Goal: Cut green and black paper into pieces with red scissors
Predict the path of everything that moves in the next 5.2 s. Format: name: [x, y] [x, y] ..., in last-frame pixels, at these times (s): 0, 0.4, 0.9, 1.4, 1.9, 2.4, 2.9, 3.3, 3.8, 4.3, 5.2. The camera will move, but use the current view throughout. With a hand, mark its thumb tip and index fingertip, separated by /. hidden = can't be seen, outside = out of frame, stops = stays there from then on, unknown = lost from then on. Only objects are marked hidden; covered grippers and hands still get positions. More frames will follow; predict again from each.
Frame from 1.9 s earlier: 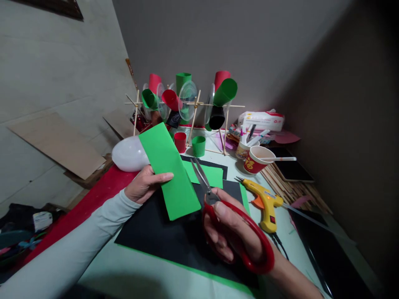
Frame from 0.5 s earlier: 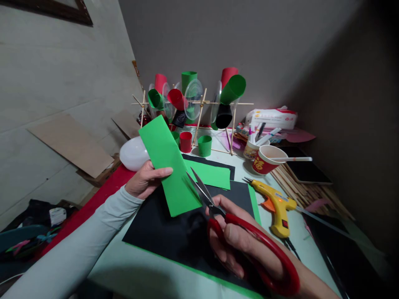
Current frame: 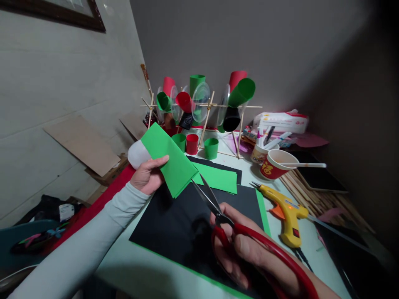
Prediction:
red-handled scissors: [231, 228] [232, 226] [237, 219] [233, 223] [232, 225] [236, 223] [232, 228] [230, 228] [231, 227] [234, 222] [237, 218]
folded green paper strip: [170, 160] [174, 164] [182, 172] [171, 159] [170, 158] [171, 161] [172, 160] [172, 161] [178, 168] [185, 176] [191, 184]
left hand: [171, 157]/[170, 145] [178, 163]/[178, 152] [187, 174]/[189, 166] [173, 158]/[172, 145] [171, 156]/[169, 145] [172, 159]/[171, 146] [171, 158]/[171, 144] [172, 158]/[173, 146] [181, 169]/[183, 156] [190, 178]/[192, 168] [196, 183]/[196, 174]
right hand: [229, 232]/[220, 230] [229, 225]/[218, 228] [235, 212]/[222, 223] [228, 221]/[218, 228] [227, 223]/[213, 227] [232, 218]/[221, 226] [226, 226]/[214, 230] [224, 225]/[213, 232] [222, 225]/[213, 228] [230, 212]/[214, 221] [224, 205]/[212, 207]

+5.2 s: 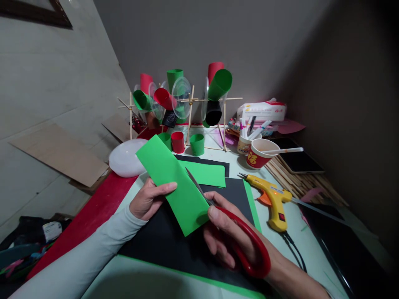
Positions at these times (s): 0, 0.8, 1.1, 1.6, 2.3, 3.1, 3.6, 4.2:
folded green paper strip: [175, 184] [175, 187] [175, 192] [173, 198] [167, 197] [172, 203] [175, 207] [178, 208]
left hand: [179, 183]/[180, 173] [180, 186]/[176, 172] [178, 188]/[176, 171] [175, 192]/[172, 186] [168, 192]/[172, 174] [172, 198]/[178, 178] [176, 202]/[180, 192] [179, 205]/[186, 193]
right hand: [206, 203]/[198, 206] [209, 202]/[198, 203] [211, 205]/[194, 206] [219, 204]/[188, 206] [209, 210]/[185, 204] [210, 205]/[186, 208] [214, 208]/[189, 198] [213, 207]/[189, 195]

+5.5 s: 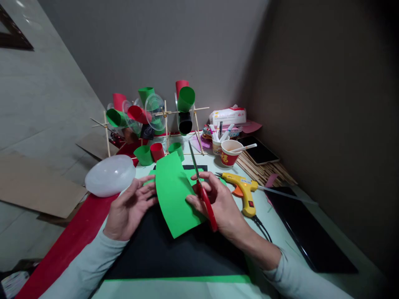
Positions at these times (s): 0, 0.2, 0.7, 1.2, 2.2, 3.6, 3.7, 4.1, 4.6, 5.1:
red-handled scissors: [202, 191] [195, 198] [182, 211] [183, 213] [184, 212] [184, 214] [185, 214] [187, 213] [185, 215] [186, 216]
folded green paper strip: [177, 196] [170, 205] [128, 175] [133, 177] [135, 177] [134, 177] [136, 179] stops
left hand: [141, 179]/[157, 177] [169, 202]/[174, 195] [125, 172]/[125, 164] [131, 174]/[131, 164] [135, 176]/[136, 164] [135, 177]/[135, 164] [138, 179]/[139, 164] [143, 182]/[142, 164] [144, 183]/[143, 165] [147, 185]/[145, 166]
right hand: [181, 200]/[193, 183] [177, 209]/[184, 190] [188, 207]/[171, 225] [188, 207]/[168, 232] [188, 206]/[170, 230] [190, 207]/[170, 231] [188, 206]/[170, 230] [184, 207]/[174, 229] [177, 215]/[173, 230] [169, 216]/[173, 226]

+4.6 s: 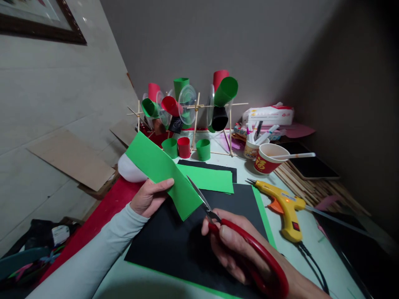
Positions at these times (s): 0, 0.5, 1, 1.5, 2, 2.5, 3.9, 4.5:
folded green paper strip: [165, 174] [167, 174] [171, 179] [174, 182] [177, 187] [181, 194] [175, 183] [179, 191]
left hand: [176, 178]/[173, 158] [178, 181]/[175, 159] [181, 184]/[178, 166] [183, 187]/[182, 172] [187, 193]/[187, 181] [190, 197]/[189, 182] [180, 184]/[183, 175] [187, 192]/[193, 190]
right hand: [219, 225]/[205, 236] [211, 224]/[204, 231] [209, 220]/[211, 231] [211, 218]/[208, 226] [210, 215]/[205, 219] [212, 218]/[204, 214] [206, 234]/[200, 216] [222, 224]/[206, 197]

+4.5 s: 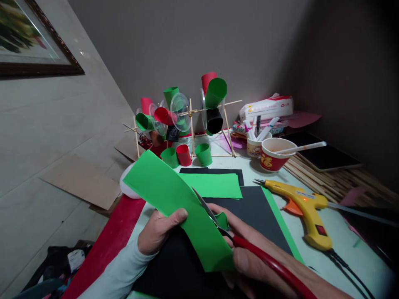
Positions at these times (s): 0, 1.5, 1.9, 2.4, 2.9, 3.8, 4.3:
red-handled scissors: [237, 241] [249, 245] [250, 250] stops
folded green paper strip: [180, 206] [174, 225] [200, 214] [206, 186] [206, 188] [197, 201] [200, 204]
left hand: [188, 207]/[196, 201] [173, 229]/[181, 202] [184, 222]/[190, 201] [181, 180]/[180, 167] [184, 182]/[185, 174] [172, 188]/[174, 180] [171, 202]/[178, 199]
right hand: [227, 246]/[210, 208] [256, 253]/[245, 216] [227, 203]/[228, 194] [228, 183]/[231, 177] [226, 181]/[226, 173] [222, 192]/[220, 192] [230, 207]/[219, 208]

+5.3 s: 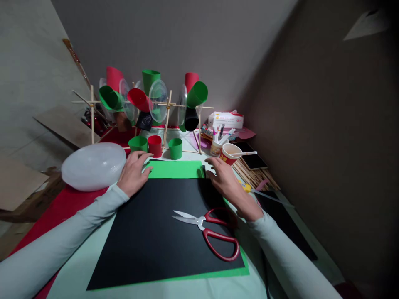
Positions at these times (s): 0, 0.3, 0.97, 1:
left hand: [152, 165]/[153, 157] [152, 196]/[156, 185] stops
right hand: [204, 171]/[202, 164] [209, 218]/[206, 205] [205, 241]/[201, 238] [206, 241]/[201, 238]

